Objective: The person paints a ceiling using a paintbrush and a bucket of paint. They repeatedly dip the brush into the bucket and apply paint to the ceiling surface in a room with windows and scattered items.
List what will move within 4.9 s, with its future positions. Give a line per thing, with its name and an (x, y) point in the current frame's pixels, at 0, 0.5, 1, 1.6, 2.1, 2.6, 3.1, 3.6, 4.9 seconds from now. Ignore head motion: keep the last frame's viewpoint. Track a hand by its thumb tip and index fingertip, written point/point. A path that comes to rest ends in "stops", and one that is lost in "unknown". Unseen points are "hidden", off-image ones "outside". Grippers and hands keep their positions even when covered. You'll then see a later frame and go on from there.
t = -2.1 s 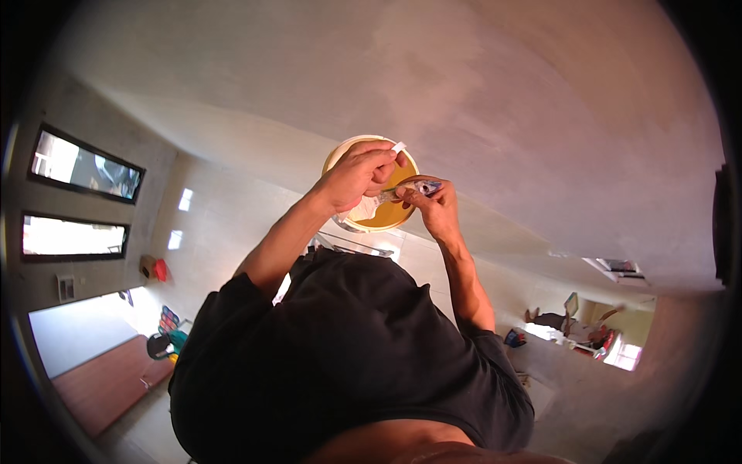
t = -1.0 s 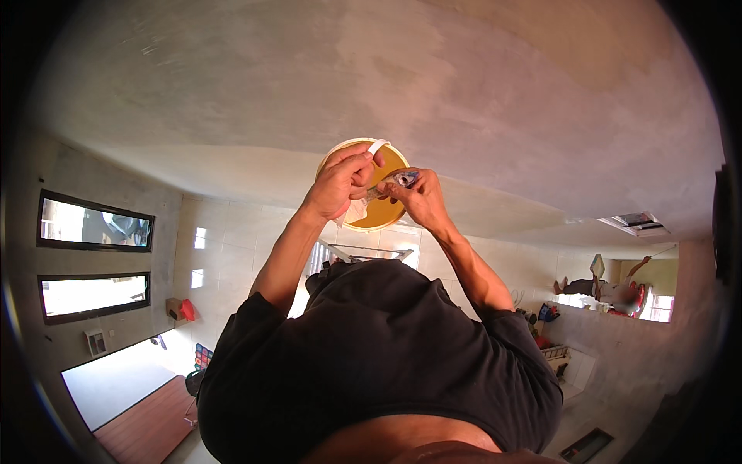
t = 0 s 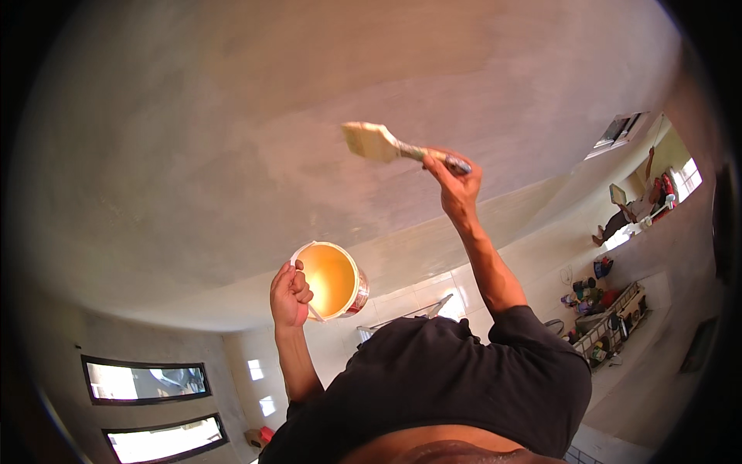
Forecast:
small paint bucket with red label: (329, 281) (329, 286) (334, 288) (338, 284) (335, 287) (335, 285) (316, 288) hidden (352, 277)
wide paintbrush: (405, 150) (528, 99) (292, 157) (532, 93) (299, 159) (532, 98) (403, 214) (337, 274) (346, 268)
right hand: (426, 157)/(425, 151) (531, 105)/(532, 105) (297, 165)/(302, 154) (532, 97)/(535, 98) (305, 176)/(308, 163) (541, 107)/(542, 106) (423, 207)/(423, 198) (340, 278)/(344, 271) (362, 277)/(359, 267)

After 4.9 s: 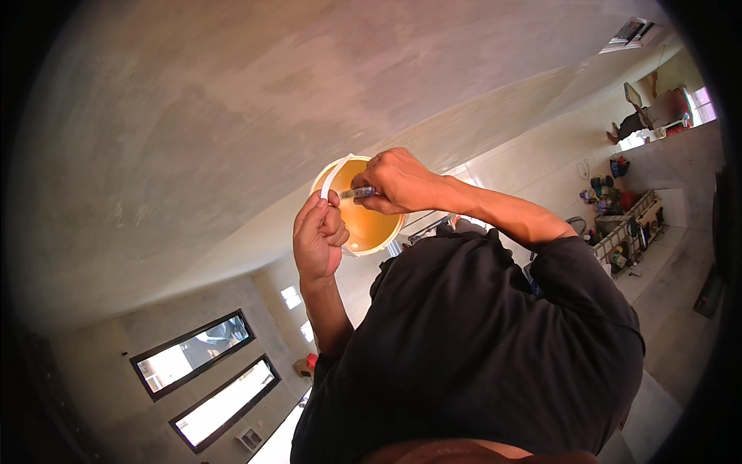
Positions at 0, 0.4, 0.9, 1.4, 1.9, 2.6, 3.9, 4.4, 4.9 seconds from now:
small paint bucket with red label: (358, 205) (355, 193) (354, 205) (343, 203) (350, 204) (351, 205) (351, 209) (351, 211) (344, 207)
wide paintbrush: (349, 194) (362, 178) (356, 196) (350, 189) (388, 140) outside (388, 1) outside (483, 24)
left hand: (319, 200)/(333, 200) (323, 201)/(336, 201) (311, 192)/(326, 191) (312, 194)/(326, 192) (297, 197)/(308, 194) (293, 212)/(305, 207) (291, 213)/(301, 209) (292, 211)/(303, 208) (306, 202)/(320, 198)
right hand: (371, 201)/(365, 188) (377, 192)/(361, 174) (365, 191)/(370, 187) (365, 194)/(364, 183) (410, 141)/(407, 133) (538, 1)/(543, 3) (389, 26)/(401, 8) outside (514, 24)/(511, 20)

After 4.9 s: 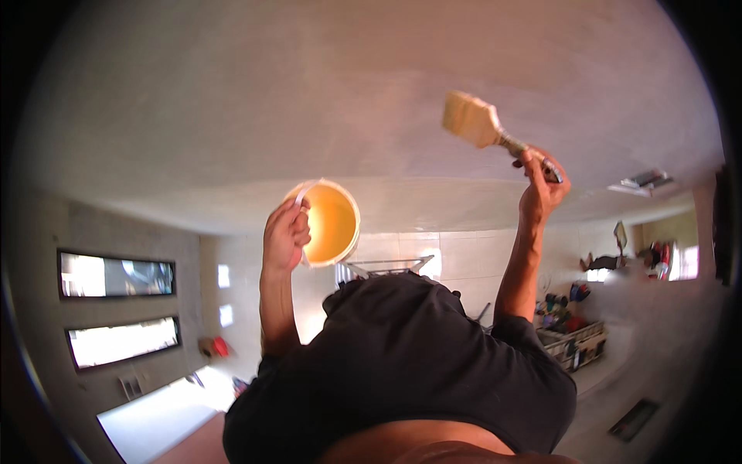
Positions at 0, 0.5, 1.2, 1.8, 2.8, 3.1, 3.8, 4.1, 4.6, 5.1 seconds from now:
small paint bucket with red label: (321, 223) (312, 223) (310, 228) (323, 221) (326, 226) (325, 224) (334, 214) (339, 221) (350, 219) (339, 217)
wide paintbrush: (503, 139) (337, 210) (347, 212) (339, 226) (350, 213) (341, 226) (349, 204) (338, 226) (365, 213) (500, 126)
left hand: (295, 203)/(307, 206) (310, 192)/(325, 200) (315, 190)/(330, 198) (319, 186)/(330, 194) (319, 192)/(330, 198) (317, 191)/(327, 197) (318, 191)/(328, 197) (318, 188)/(330, 193) (317, 188)/(328, 192) (299, 192)/(310, 193)
right hand: (527, 150)/(528, 146) (350, 214)/(354, 205) (349, 218)/(349, 210) (344, 223)/(349, 221) (356, 215)/(363, 212) (347, 223)/(347, 221) (355, 222)/(356, 209) (343, 225)/(347, 220) (377, 221)/(381, 208) (509, 139)/(510, 135)

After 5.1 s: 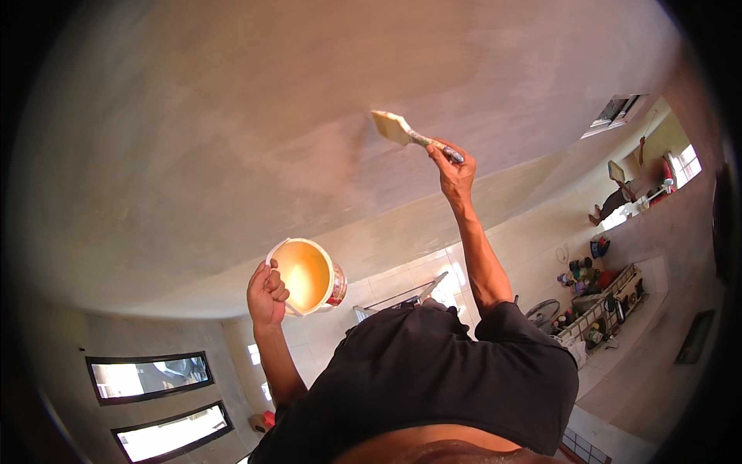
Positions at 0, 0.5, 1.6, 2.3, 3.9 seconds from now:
small paint bucket with red label: (305, 276) (300, 294) (299, 298) (298, 298) (293, 299)
wide paintbrush: (417, 138) (468, 116) (454, 117) (503, 104) (325, 273)
left hand: (264, 266)/(273, 264) (249, 288)/(257, 285) (246, 293)/(254, 292) (246, 292)/(254, 292) (285, 272)/(296, 276)
right hand: (430, 146)/(431, 142) (466, 127)/(473, 125) (445, 132)/(456, 128) (514, 115)/(516, 112) (325, 273)/(325, 267)

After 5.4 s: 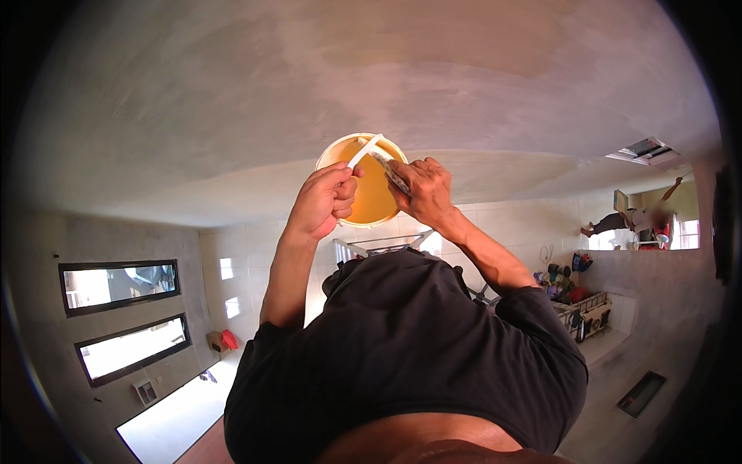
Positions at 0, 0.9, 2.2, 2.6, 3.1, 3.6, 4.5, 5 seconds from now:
small paint bucket with red label: (363, 181) (365, 184) (367, 189) (368, 187) (324, 199) (314, 214) stops
wide paintbrush: (390, 169) (387, 167) (370, 198) (461, 151) (533, 100) (453, 88) (550, 98) (383, 106)
left hand: (347, 169)/(358, 174) (348, 160)/(361, 165) (347, 159)/(358, 165) (320, 161)/(331, 164) (268, 175)/(279, 177) (254, 194)/(263, 195) stops
right hand: (395, 183)/(394, 168) (392, 182)/(395, 173) (381, 197)/(381, 190) (479, 159)/(475, 152) (539, 115)/(540, 112) (446, 109)/(460, 102) (540, 107)/(545, 108) (393, 126)/(397, 117)

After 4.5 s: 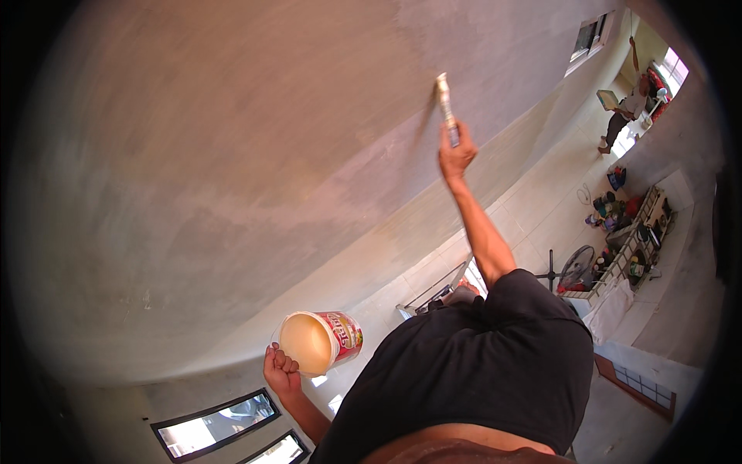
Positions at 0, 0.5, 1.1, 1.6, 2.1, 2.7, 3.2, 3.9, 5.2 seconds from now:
small paint bucket with red label: (319, 342) (316, 342) (308, 340) (319, 342) (318, 335) (333, 325) (336, 325) (326, 325) hidden
wide paintbrush: (448, 110) (297, 260) (325, 315) (351, 309) (336, 308) (332, 302) (341, 322) (337, 300) (341, 306)
left hand: (267, 348)/(273, 347) (265, 348)/(274, 346) (289, 330)/(298, 329) (306, 318)/(317, 318) (305, 317)/(315, 317) (306, 312)/(315, 312) stops
right hand: (444, 127)/(451, 122) (313, 269)/(312, 260) (331, 313)/(333, 303) (348, 306)/(345, 299) (344, 312)/(339, 305) (350, 307)/(341, 296) (345, 316)/(348, 308) (348, 307)/(345, 296) (350, 310)/(345, 301)

